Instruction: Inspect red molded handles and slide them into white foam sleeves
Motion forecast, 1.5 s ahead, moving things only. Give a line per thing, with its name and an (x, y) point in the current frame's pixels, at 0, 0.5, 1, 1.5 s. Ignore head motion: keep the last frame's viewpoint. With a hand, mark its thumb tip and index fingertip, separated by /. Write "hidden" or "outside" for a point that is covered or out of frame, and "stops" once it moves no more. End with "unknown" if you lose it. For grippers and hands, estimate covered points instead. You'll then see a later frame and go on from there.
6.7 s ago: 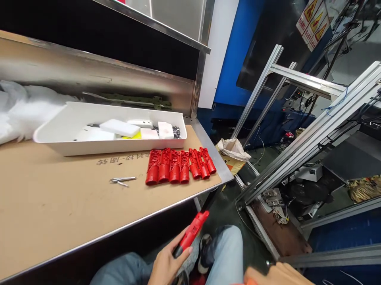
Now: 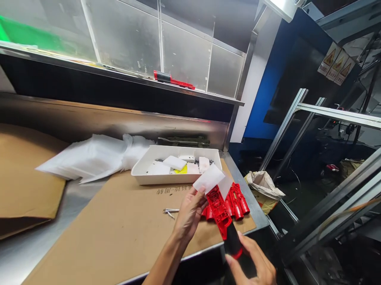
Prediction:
red molded handle with black grip: (224, 222) (243, 235) (241, 229) (228, 237)
white foam sleeve: (210, 179) (231, 203) (230, 204) (215, 223)
left hand: (208, 186)/(210, 182) (240, 229)/(239, 217) (245, 236)/(240, 215) (216, 221)/(220, 215)
right hand: (233, 251)/(237, 236) (254, 262)/(259, 234) (259, 257)/(261, 228) (240, 258)/(253, 223)

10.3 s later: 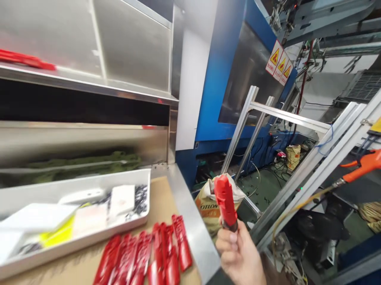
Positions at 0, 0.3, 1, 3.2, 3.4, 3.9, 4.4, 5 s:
red molded handle with black grip: (227, 205) outside hidden hidden hidden hidden hidden hidden
right hand: (239, 221)/(228, 233) outside unknown

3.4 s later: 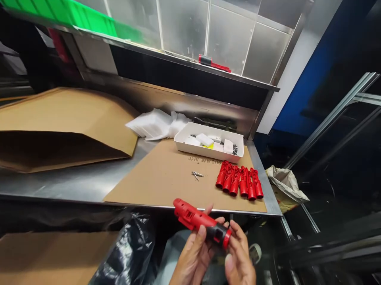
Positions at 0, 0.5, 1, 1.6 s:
red molded handle with black grip: (202, 222) (201, 221) (190, 213) (179, 203)
left hand: (203, 222)/(206, 208) (196, 219)/(202, 211) (192, 213)/(196, 204) (179, 199)/(187, 196)
right hand: (228, 259)/(224, 236) (206, 249)/(207, 231) (203, 237)/(203, 218) (204, 227)/(205, 214)

